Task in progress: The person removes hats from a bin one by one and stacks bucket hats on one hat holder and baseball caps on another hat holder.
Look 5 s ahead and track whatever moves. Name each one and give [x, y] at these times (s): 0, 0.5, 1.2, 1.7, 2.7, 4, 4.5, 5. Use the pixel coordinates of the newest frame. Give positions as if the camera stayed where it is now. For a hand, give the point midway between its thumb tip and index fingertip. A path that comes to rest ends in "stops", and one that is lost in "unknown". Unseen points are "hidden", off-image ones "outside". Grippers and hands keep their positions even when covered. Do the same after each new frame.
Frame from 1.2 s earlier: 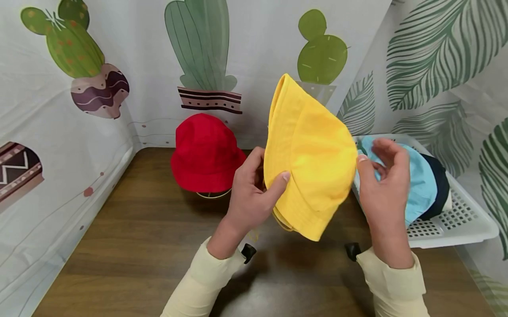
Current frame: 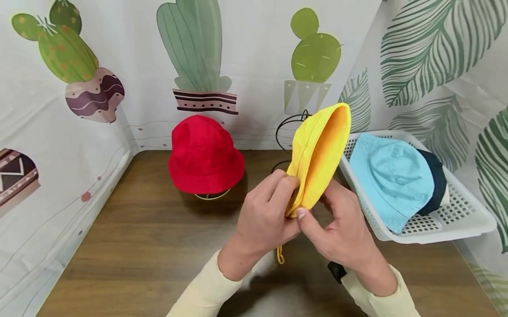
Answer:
yellow bucket hat: [319, 154] [319, 154] [320, 156] [318, 158] [305, 160] [305, 135] [304, 139] [313, 143]
left hand: [294, 193] [290, 200] [287, 195] [271, 182] [226, 157] [221, 148] [225, 155] [238, 157]
right hand: [293, 195] [301, 190] [296, 188] [306, 181] [364, 166] [375, 157] [377, 150] [367, 147]

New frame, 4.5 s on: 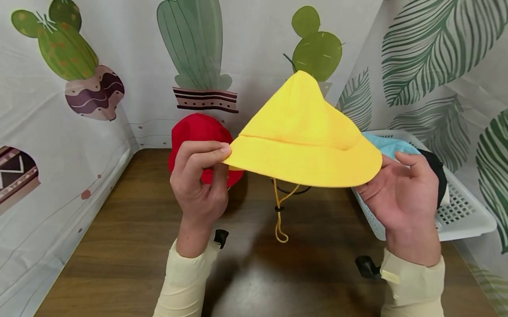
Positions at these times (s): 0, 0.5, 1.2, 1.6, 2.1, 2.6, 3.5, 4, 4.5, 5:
yellow bucket hat: [304, 138] [313, 142] [318, 137] [319, 140] [309, 141] [300, 139] [261, 135] [237, 134] [221, 131] [209, 124]
left hand: [225, 154] [237, 155] [239, 152] [235, 144] [231, 141] [229, 138] [201, 136] [183, 133] [170, 130] [162, 127]
right hand: [377, 150] [367, 146] [371, 141] [371, 143] [357, 145] [343, 146] [302, 148] [274, 153] [257, 149] [243, 142]

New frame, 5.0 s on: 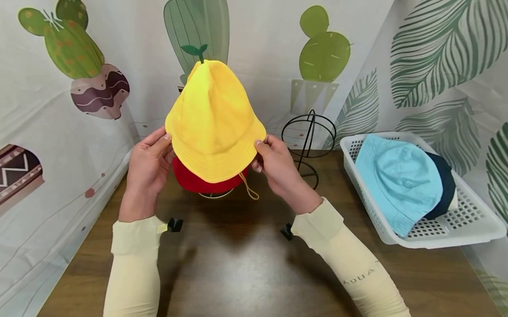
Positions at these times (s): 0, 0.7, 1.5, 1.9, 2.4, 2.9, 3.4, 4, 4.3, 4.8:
yellow bucket hat: [214, 124] [210, 126] [208, 140] [209, 146] [210, 152] stops
left hand: [167, 127] [165, 134] [168, 148] [169, 152] [172, 157] [173, 158] [172, 159] [168, 159] [164, 156] [160, 149]
right hand: [248, 143] [242, 145] [240, 154] [241, 159] [243, 165] [243, 165] [242, 166] [246, 163] [251, 163] [254, 166]

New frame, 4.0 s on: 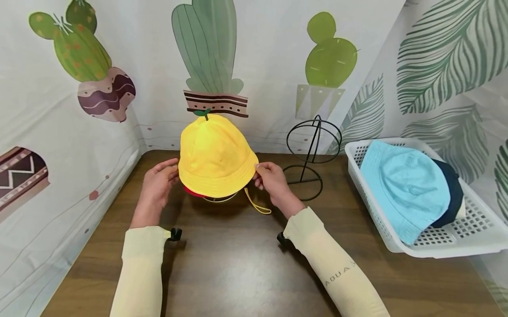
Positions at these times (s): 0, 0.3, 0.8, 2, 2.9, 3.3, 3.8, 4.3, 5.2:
left hand: [173, 162] [168, 159] [164, 152] [235, 188] [306, 217] [335, 228] [361, 227] [378, 232] [387, 235]
right hand: [250, 167] [255, 168] [258, 170] [318, 162] [394, 135] [404, 137] [409, 141] [416, 147] [416, 158]

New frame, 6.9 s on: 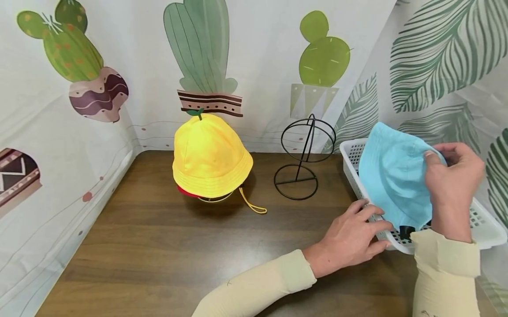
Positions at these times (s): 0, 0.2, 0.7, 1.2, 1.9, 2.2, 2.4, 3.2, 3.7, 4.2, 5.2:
light blue bucket hat: [398, 174] [402, 170] [407, 164] [414, 156] [417, 153] [415, 154] [415, 154] [369, 162] [351, 170] [327, 171] [306, 145]
left hand: [382, 234] [382, 234] [382, 235] [382, 234] [381, 232] [378, 232] [363, 228] [315, 182] [309, 184] [299, 183] [293, 192]
right hand: [425, 150] [431, 148] [441, 142] [457, 140] [471, 145] unknown

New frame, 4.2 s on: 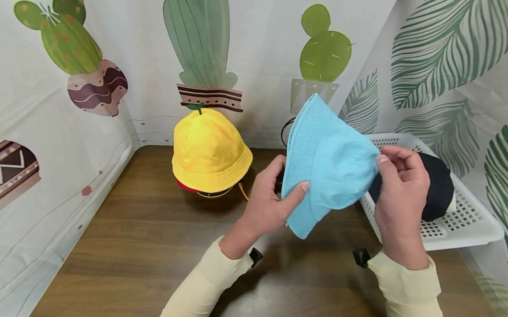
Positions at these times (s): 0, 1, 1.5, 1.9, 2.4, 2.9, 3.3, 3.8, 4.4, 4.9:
light blue bucket hat: [327, 165] [307, 139] [302, 152] [306, 159] [302, 172] [307, 158] [305, 163] [305, 165] [296, 133] [306, 143]
left hand: [299, 177] [293, 186] [299, 202] [297, 198] [289, 184] [251, 159] [227, 144] [222, 141] [214, 141] [222, 161]
right hand: [375, 152] [292, 188] [300, 190] [300, 190] [308, 182] [355, 164] [372, 158] [378, 156] [364, 153] [357, 147]

